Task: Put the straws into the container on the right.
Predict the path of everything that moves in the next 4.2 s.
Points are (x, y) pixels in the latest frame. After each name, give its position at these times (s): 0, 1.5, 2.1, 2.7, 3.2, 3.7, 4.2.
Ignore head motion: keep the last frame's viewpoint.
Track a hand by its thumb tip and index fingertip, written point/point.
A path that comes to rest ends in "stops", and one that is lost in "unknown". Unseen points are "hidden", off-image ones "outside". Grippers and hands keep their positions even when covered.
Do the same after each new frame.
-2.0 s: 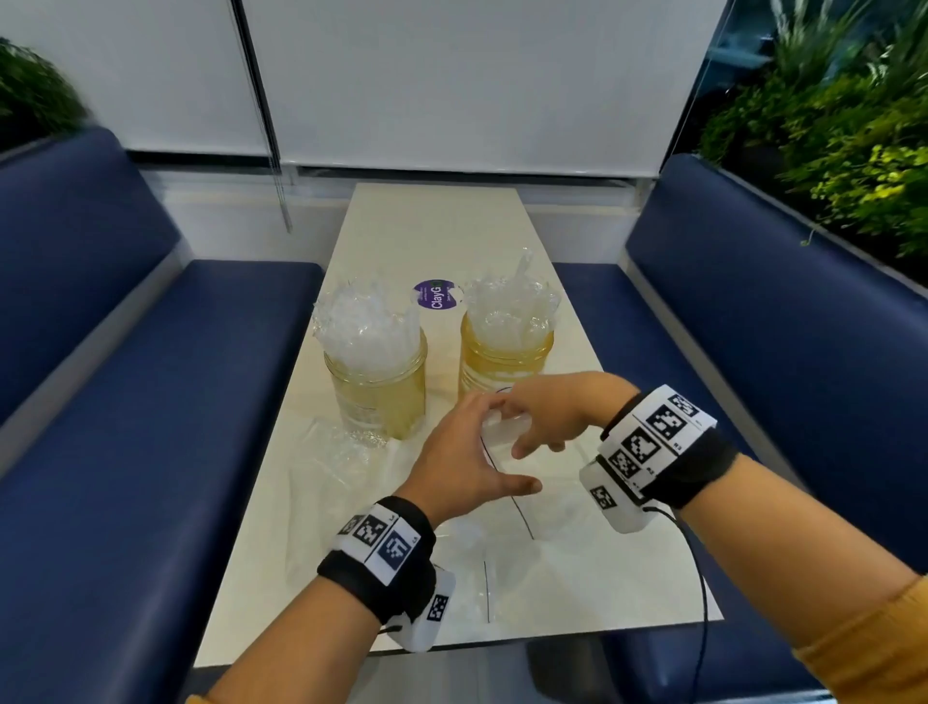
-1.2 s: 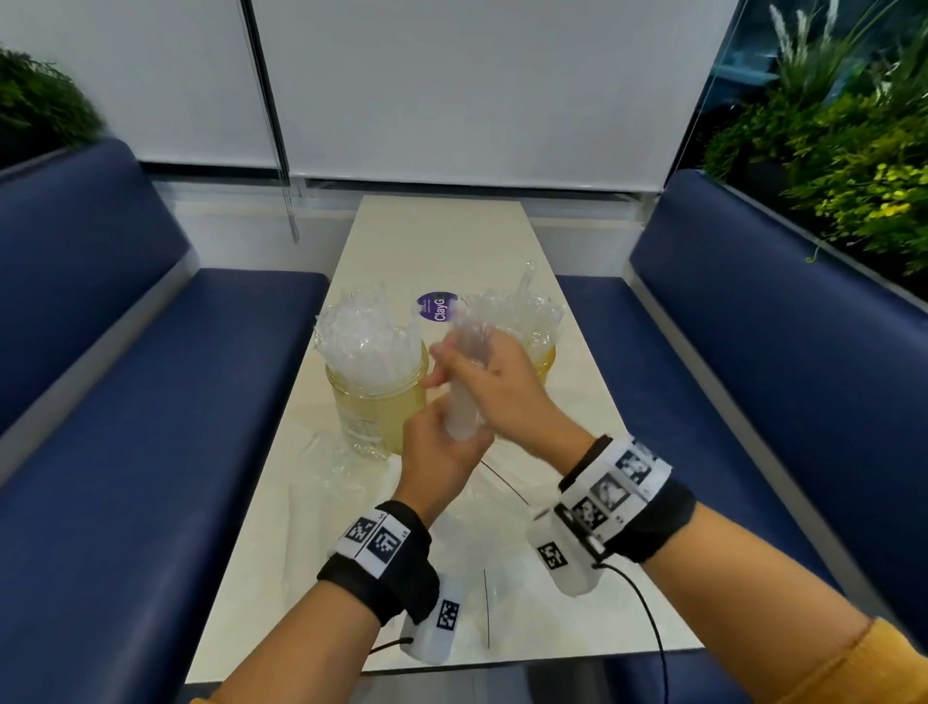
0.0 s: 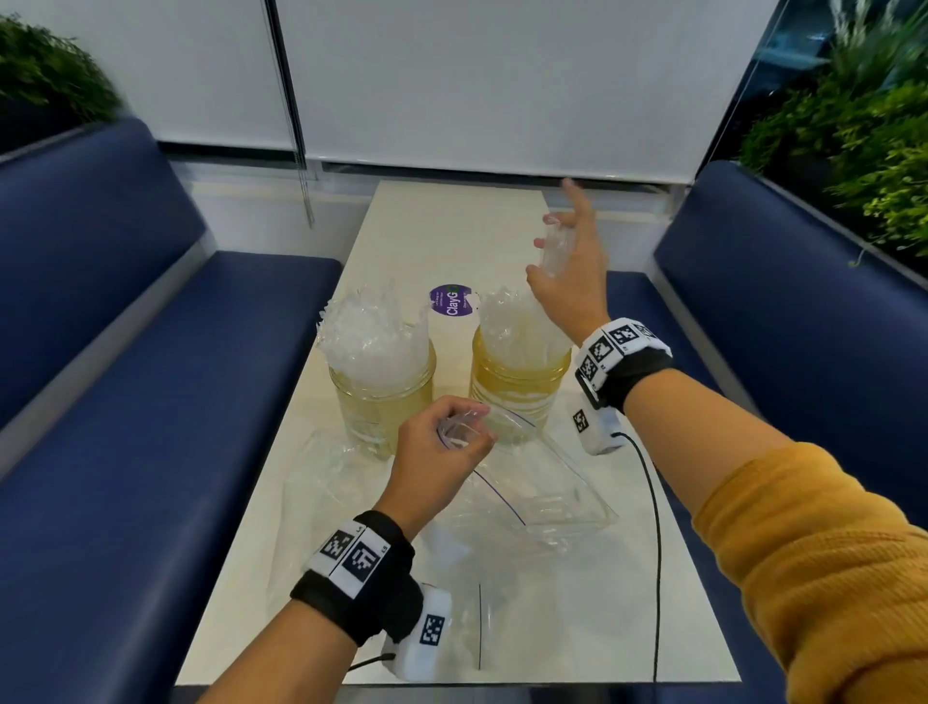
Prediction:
second bundle of clear wrapped straws: hidden (543, 451) (629, 199) (538, 247) (543, 269) (528, 315) (538, 330)
clear plastic zip bag: (515, 494) (532, 524) (549, 508) (558, 521) stops
left hand: (491, 431)/(485, 410) (488, 487)/(507, 405) (522, 384)/(531, 403) (527, 271)/(506, 275) (583, 194)/(574, 210) (570, 224)/(569, 233) (578, 257)/(556, 281)
right hand: (532, 268)/(560, 196) (584, 452)/(552, 434) (567, 264)/(579, 252) (501, 298)/(513, 284) (503, 288)/(520, 282) (515, 278)/(545, 236) (526, 318)/(557, 284)

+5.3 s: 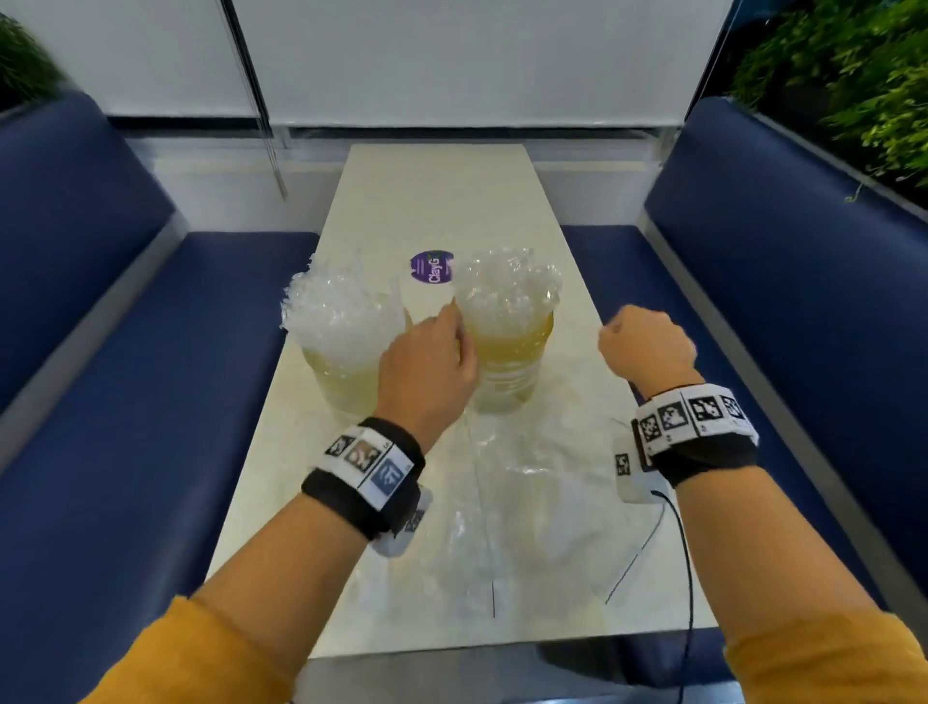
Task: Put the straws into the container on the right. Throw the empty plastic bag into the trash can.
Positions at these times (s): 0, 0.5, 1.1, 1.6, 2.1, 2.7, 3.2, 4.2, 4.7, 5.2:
clear plastic zip bag: (544, 486) (580, 590) (452, 490) (394, 464) (343, 489) (360, 528) (382, 526) (374, 517) hidden hidden
clear plastic zip bag: (399, 559) (399, 559) (399, 559) (399, 559) (399, 559) (399, 559) (282, 617) (288, 597) hidden hidden
left hand: (468, 331)/(461, 332) (585, 513)/(534, 463) (395, 396)/(419, 408) (288, 433)/(308, 413) (223, 410)/(228, 427) (296, 493)/(283, 487) (295, 478)/(298, 490) (315, 483)/(334, 469) unknown
right hand: (620, 329)/(624, 334) (624, 464)/(637, 476) (603, 358)/(581, 401) (514, 340)/(513, 361) (473, 418)/(473, 450) (434, 516)/(456, 491) (499, 484)/(485, 481) (524, 468)/(486, 472) unknown

